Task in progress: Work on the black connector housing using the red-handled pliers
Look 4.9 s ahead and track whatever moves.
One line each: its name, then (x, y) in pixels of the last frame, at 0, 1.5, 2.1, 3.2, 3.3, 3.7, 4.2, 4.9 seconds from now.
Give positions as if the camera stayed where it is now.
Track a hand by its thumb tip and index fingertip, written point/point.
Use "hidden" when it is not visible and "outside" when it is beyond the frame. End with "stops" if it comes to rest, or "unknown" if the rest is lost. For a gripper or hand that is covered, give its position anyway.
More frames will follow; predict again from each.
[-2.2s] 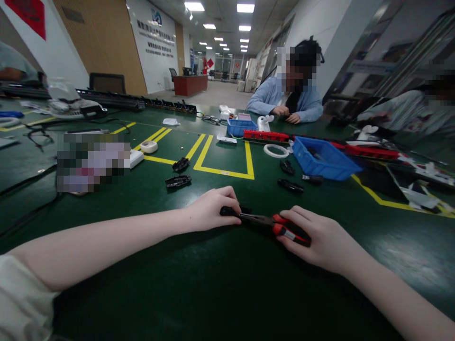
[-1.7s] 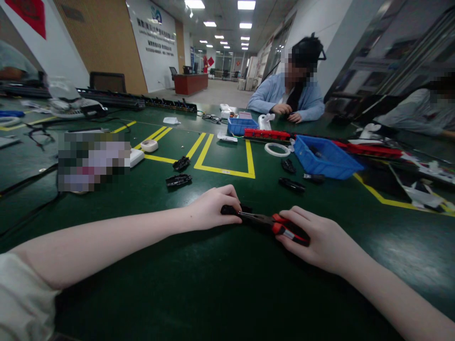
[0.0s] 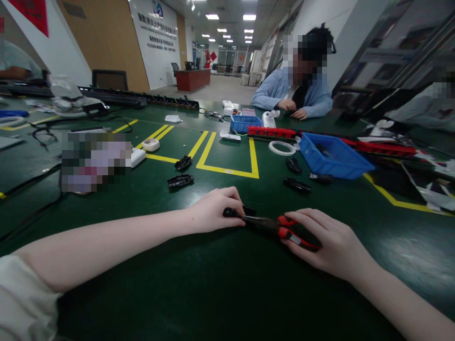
right hand: (288, 237)/(283, 216) (287, 237)/(282, 219) (289, 237)/(284, 219) (296, 234)/(287, 211) (296, 235)/(289, 213) (292, 237)/(287, 217) (295, 237)/(293, 220) (290, 237)/(288, 220)

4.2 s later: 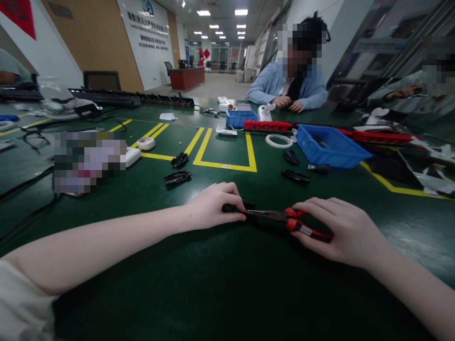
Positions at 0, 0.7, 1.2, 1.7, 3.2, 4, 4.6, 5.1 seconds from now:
right hand: (296, 227)/(293, 210) (291, 228)/(288, 210) (293, 227)/(289, 210) (287, 229)/(286, 209) (284, 230)/(285, 214) (290, 228)/(284, 211) (284, 229)/(281, 213) (286, 229)/(284, 210)

